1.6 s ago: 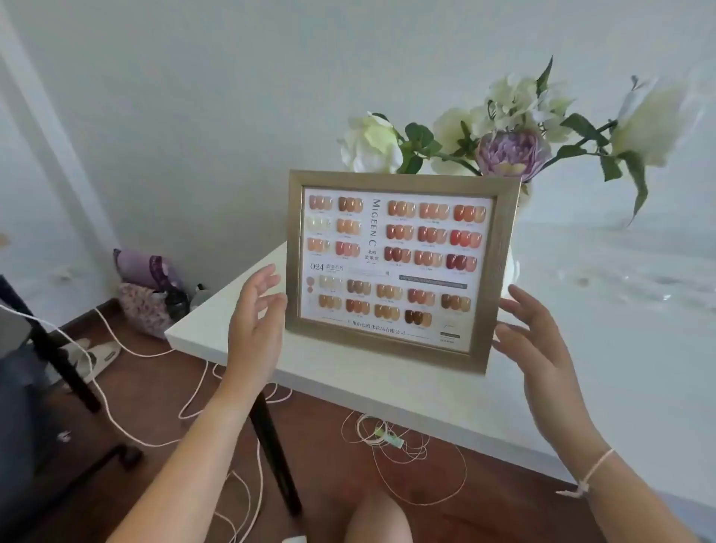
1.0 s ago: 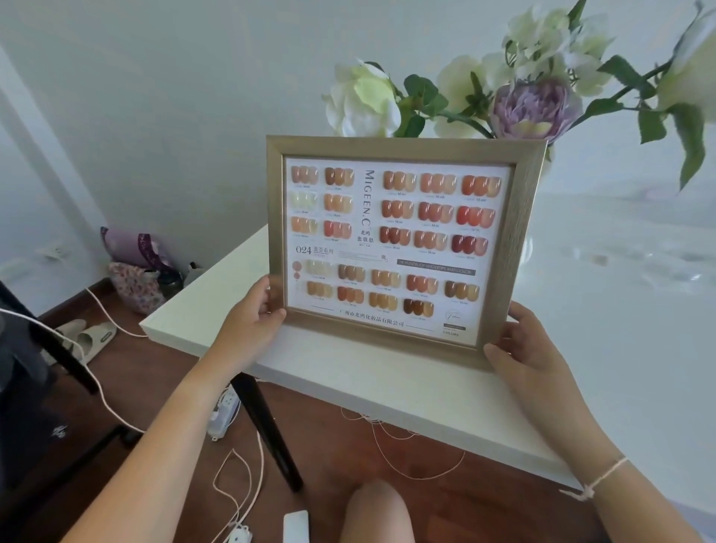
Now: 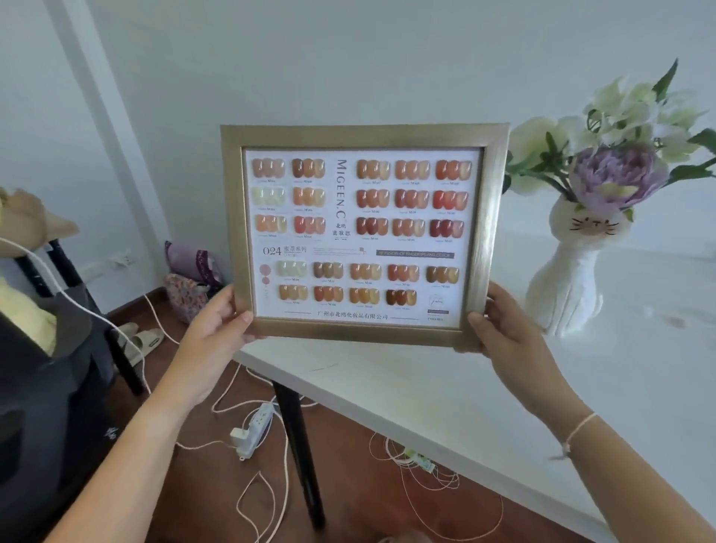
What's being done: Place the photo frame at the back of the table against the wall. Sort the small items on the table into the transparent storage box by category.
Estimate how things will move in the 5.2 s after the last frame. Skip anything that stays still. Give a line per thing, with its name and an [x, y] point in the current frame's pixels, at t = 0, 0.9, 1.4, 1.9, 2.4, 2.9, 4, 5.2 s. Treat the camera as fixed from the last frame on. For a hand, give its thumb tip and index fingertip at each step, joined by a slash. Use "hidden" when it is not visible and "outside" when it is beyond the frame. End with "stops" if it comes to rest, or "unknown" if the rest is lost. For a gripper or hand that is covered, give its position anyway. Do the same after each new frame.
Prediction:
gold photo frame with nail color chart: [364, 233] [344, 192] [394, 199] [426, 195] [435, 195] [435, 202] [446, 223] [446, 223]
left hand: [251, 311]/[261, 278] [279, 250]/[286, 236] [333, 243]/[342, 233] [366, 236]/[372, 227] [374, 234]/[381, 222] [374, 237]/[380, 232] [396, 289]/[388, 259] [697, 323]/[692, 297]
right hand: [472, 313]/[463, 281] [420, 235]/[416, 219] [463, 246]/[453, 232] [496, 246]/[485, 241] [501, 245]/[488, 236] [503, 249]/[492, 235] [476, 297]/[480, 259] outside

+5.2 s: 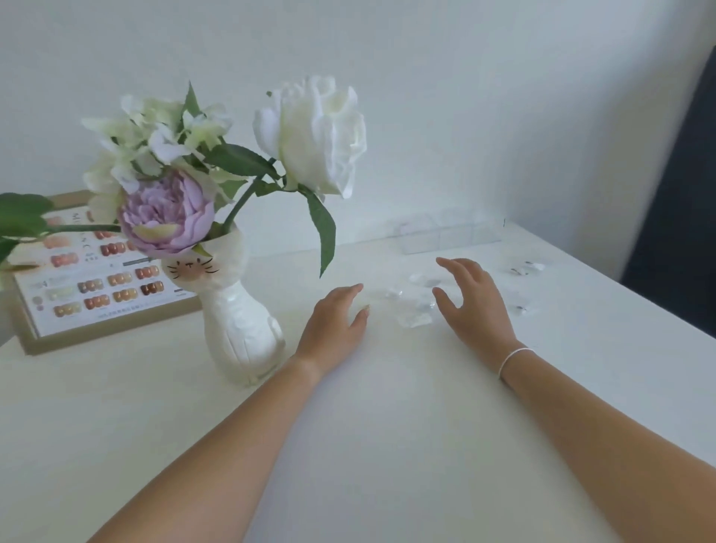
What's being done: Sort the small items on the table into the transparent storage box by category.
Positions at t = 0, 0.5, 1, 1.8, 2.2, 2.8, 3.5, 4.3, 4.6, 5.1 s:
small clear bag of gold pieces: hidden hidden [382, 257] [415, 221] [418, 244] stops
small clear bag of silver pieces: [423, 279] [423, 279] [417, 270] [472, 221] [443, 202] [413, 246] stops
small clear bag of cream pieces: [415, 319] [415, 319] [415, 319] [415, 319] [415, 319] [416, 320] [421, 317] [428, 211] [420, 208] [414, 239]
clear bag of dark beads: [519, 308] [519, 308] [519, 308] [519, 308] [519, 308] [519, 308] [519, 308] [516, 305] [507, 274] [521, 233]
left hand: [364, 310]/[360, 285] [361, 300]/[364, 290] [364, 253]/[372, 234] [401, 206]/[422, 199] [388, 216]/[406, 202] [417, 304]/[420, 298] [407, 319]/[414, 313] [404, 207]/[416, 208] [399, 198]/[411, 196] [401, 219]/[405, 212]
right hand: [439, 290]/[438, 260] [424, 265]/[411, 255] [421, 277]/[406, 275] [477, 209]/[467, 208] [452, 190]/[439, 187] [433, 208]/[422, 205] [524, 252]/[512, 256] [502, 296]/[489, 274] [508, 258]/[497, 252] [530, 223]/[524, 214]

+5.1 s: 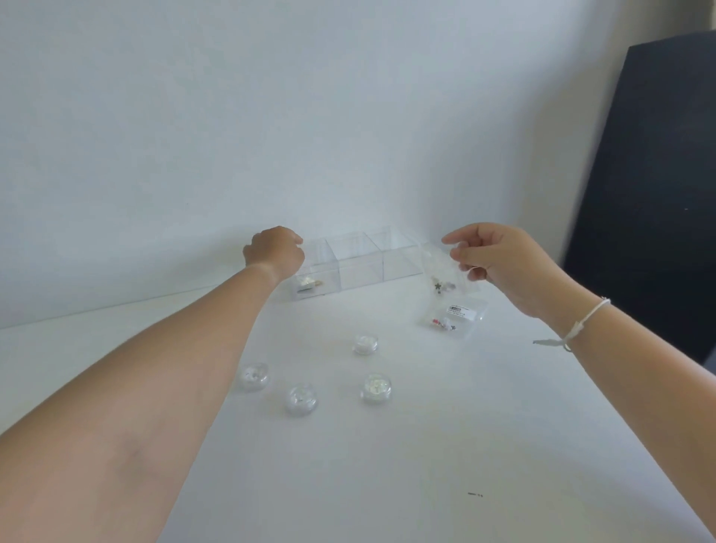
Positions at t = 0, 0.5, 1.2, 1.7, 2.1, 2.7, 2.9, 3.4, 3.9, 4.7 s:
clear bag of dark beads: [442, 272] [465, 260] [472, 256] [480, 237] [449, 225] [407, 210] [393, 213] [388, 260] hidden hidden
labeled clear bag of red beads: [454, 318] [454, 318] [449, 315] [413, 237] [382, 216] [395, 269] stops
small round clear jar: [254, 377] [254, 377] [254, 377] [254, 377] [254, 377] [254, 377] [254, 377] [254, 377] [258, 375] [325, 253]
small round clear jar: [365, 345] [365, 345] [365, 345] [365, 345] [365, 345] [365, 345] [365, 345] [365, 345] [365, 345] [377, 274]
left hand: [287, 249]/[297, 239] [427, 272]/[445, 275] [444, 310]/[456, 295] [393, 215]/[402, 213] [358, 195]/[370, 186] [349, 221]/[356, 204] [315, 226]/[328, 216] [269, 311]/[283, 306] [262, 395]/[272, 372] [332, 261]/[328, 243]
right hand: [452, 256]/[443, 245] [478, 243]/[471, 233] [483, 241]/[478, 232] [493, 224]/[489, 214] [468, 212]/[458, 203] [433, 196]/[414, 184] [414, 195]/[394, 185] [409, 229]/[394, 207] [334, 319]/[334, 310] [376, 282]/[362, 273]

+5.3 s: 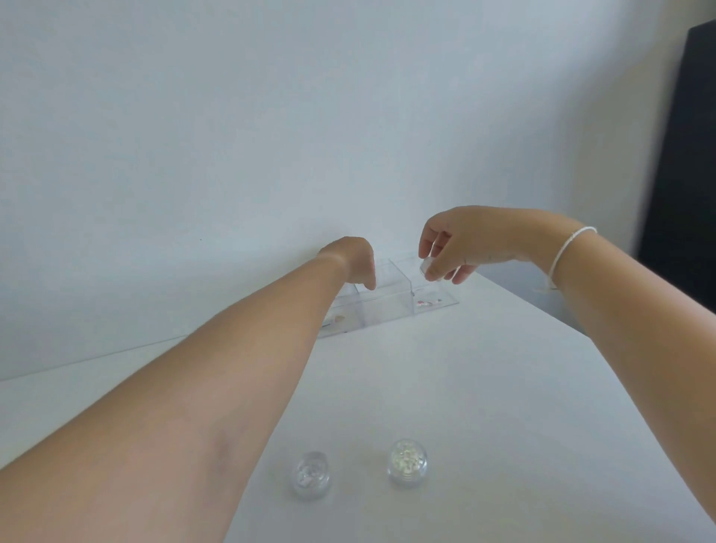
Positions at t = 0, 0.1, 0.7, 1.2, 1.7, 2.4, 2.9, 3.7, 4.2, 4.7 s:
small round clear jar: [311, 475] [311, 475] [311, 475] [311, 475] [311, 475] [311, 475] [311, 475] [304, 460] [366, 270] [374, 295]
small round clear jar: [407, 462] [407, 462] [407, 462] [407, 462] [407, 462] [407, 462] [407, 462] [411, 395] [428, 295] [421, 291]
small round clear jar: [430, 266] [429, 265] [428, 265] [401, 262] [374, 282] [378, 292] [378, 292] hidden hidden hidden
left hand: [371, 283]/[364, 276] [369, 288]/[363, 278] [358, 281]/[353, 276] [298, 285]/[298, 274] [311, 299]/[309, 285] [312, 299]/[311, 284] [288, 345]/[291, 318] [320, 458]/[332, 448] [373, 270]/[375, 263] [378, 298]/[375, 293]
right hand: [422, 276]/[420, 261] [421, 275]/[420, 259] [424, 274]/[420, 258] [400, 264]/[398, 255] [379, 283]/[375, 276] [380, 275]/[375, 275] [380, 390]/[382, 389] [404, 403]/[404, 400] [419, 300]/[421, 293] [414, 296]/[415, 288]

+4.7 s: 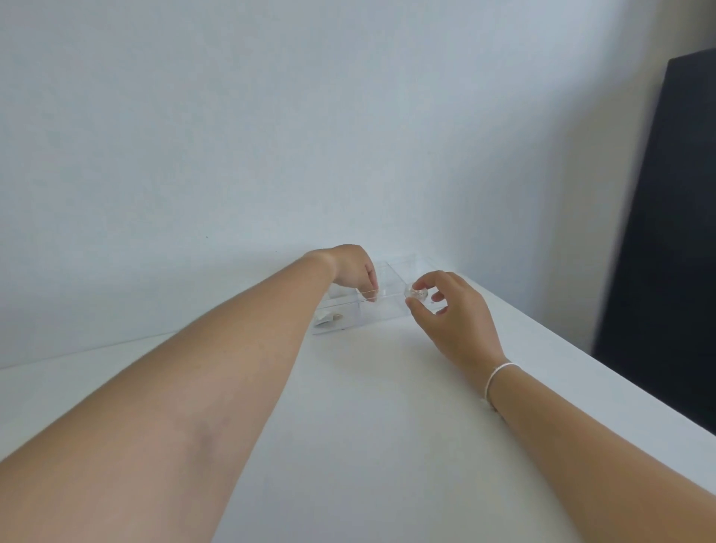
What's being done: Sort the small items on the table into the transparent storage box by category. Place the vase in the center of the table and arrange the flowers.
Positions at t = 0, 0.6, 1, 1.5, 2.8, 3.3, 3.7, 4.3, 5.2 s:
white cat vase with flowers: outside outside outside outside outside outside outside outside [35, 406]
small round clear jar: [417, 294] [417, 292] [387, 270] [387, 297] hidden hidden hidden hidden hidden
white rose: outside outside outside outside outside outside outside outside [168, 112]
left hand: [376, 300]/[373, 295] [331, 266]/[335, 255] [322, 294]/[320, 282] [323, 295]/[320, 288] outside unknown
right hand: [411, 299]/[412, 291] [409, 297]/[412, 290] [381, 270]/[381, 267] [377, 296]/[387, 286] outside unknown

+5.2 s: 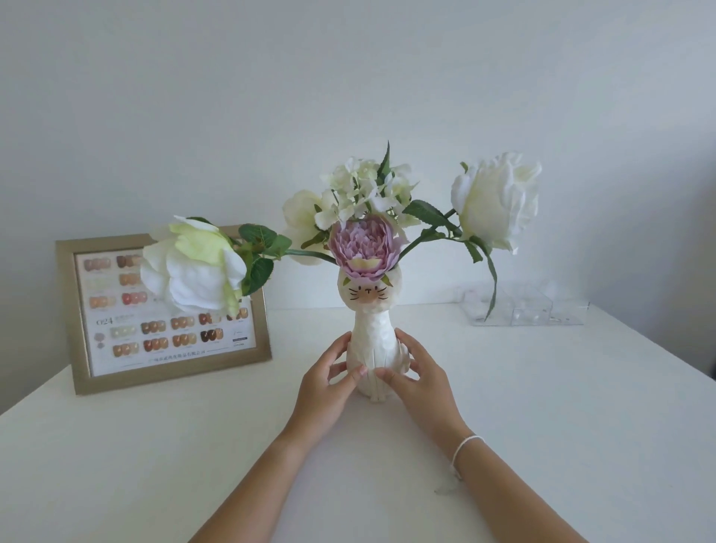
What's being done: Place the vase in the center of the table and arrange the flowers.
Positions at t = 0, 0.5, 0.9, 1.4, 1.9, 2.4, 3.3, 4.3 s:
white cat vase with flowers: [373, 334] [392, 294] stops
white rose with green-tinted petals: [192, 266] [269, 228] [273, 223] [272, 222] [277, 216] [277, 216] [314, 182] [324, 200]
white rose: [497, 202] [490, 194] [488, 190] [488, 188] [485, 188] [485, 188] [433, 191] [439, 198]
left hand: [365, 367]/[356, 333] [385, 322]/[384, 297] [385, 315]/[383, 291] [386, 314]/[381, 289] [354, 281]/[340, 262] [314, 237]/[282, 226] [334, 207]/[301, 195] [347, 243]/[332, 222]
right hand: [377, 369]/[391, 328] [392, 323]/[407, 294] [392, 316]/[408, 289] [392, 315]/[407, 289] [428, 282]/[455, 260] [473, 221]/[512, 208] [436, 215]/[454, 202] [435, 237]/[459, 220]

